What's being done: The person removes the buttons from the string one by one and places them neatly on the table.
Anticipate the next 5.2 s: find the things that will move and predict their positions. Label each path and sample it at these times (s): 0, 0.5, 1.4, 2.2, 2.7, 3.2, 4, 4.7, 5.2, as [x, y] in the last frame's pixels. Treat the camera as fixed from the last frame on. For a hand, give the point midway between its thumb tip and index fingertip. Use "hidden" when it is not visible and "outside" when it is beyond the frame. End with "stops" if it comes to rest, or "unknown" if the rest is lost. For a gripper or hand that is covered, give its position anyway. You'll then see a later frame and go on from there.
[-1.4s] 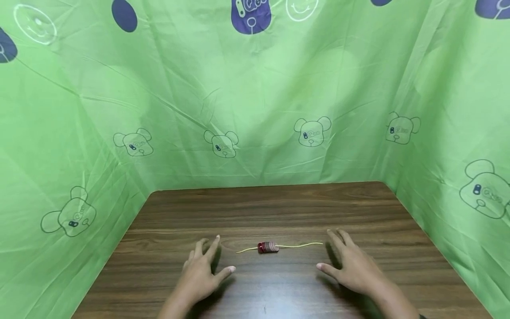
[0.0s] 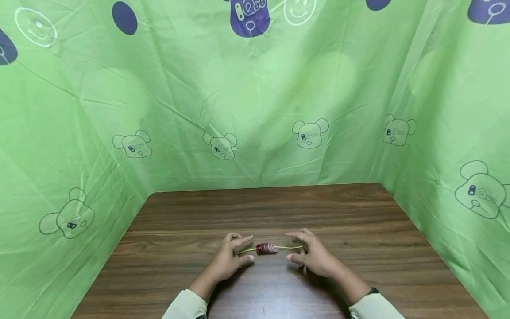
yellow string with stacked buttons: [267, 249] [267, 249] [267, 249] [266, 249] [268, 247] [270, 247] [274, 252] [275, 256] [273, 257]
left hand: [252, 250] [253, 250] [254, 252] [252, 253] [253, 251] [256, 251] [261, 256] stops
right hand: [286, 247] [281, 247] [277, 251] [277, 251] [279, 247] [279, 247] [272, 256] [268, 262] [268, 262]

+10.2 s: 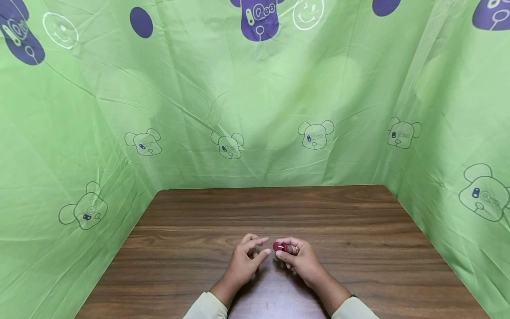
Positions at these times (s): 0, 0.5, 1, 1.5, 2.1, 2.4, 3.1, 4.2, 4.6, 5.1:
yellow string with stacked buttons: [284, 248] [285, 250] [286, 251] [287, 252] [287, 252] [287, 251] [289, 249] [291, 247] [294, 244] [295, 244]
dark red button: [278, 246] [277, 249] [276, 250] [275, 252] [274, 252] [274, 251] [269, 249] [266, 246] [264, 244] [261, 240]

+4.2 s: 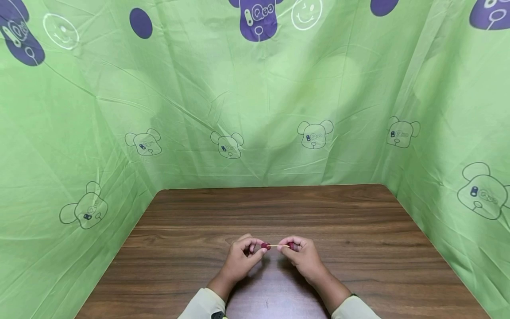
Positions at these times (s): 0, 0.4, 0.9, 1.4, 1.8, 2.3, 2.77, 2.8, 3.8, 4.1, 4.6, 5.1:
dark red button: [265, 245] [263, 243] [260, 240] [256, 234] [255, 233] stops
left hand: [264, 250] [262, 248] [259, 243] [254, 239] [254, 237] [253, 234] [251, 233] [251, 233] [251, 235] [250, 236] [251, 234] [252, 231]

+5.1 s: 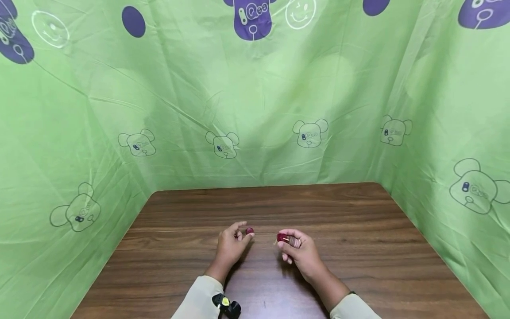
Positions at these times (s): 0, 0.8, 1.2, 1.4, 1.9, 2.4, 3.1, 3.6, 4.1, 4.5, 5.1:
dark red button: hidden [278, 238] [275, 238] [275, 238] [274, 240] [274, 241] [272, 243] [270, 243] [269, 242] [268, 240] [264, 236]
left hand: [248, 231] [265, 239] [273, 244] [273, 244] [273, 245] [273, 246] [272, 249] [270, 248] [269, 247] [269, 245] [264, 241]

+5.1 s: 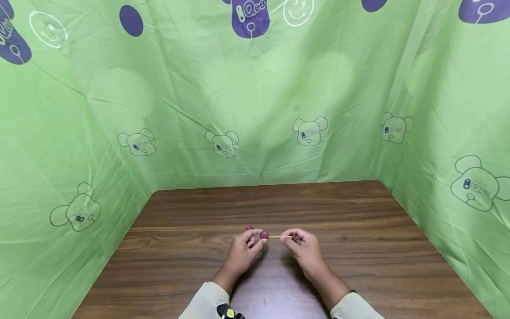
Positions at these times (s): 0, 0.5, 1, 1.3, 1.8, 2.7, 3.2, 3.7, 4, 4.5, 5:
yellow string with stacked buttons: [292, 237] [294, 237] [294, 237] [294, 237] [295, 237] [295, 238] [294, 233] [295, 231] [298, 235] [301, 234] [310, 236]
right hand: [281, 240] [281, 239] [281, 240] [282, 240] [282, 240] [281, 242] [286, 236] [289, 233] [287, 236] [292, 236] [301, 238]

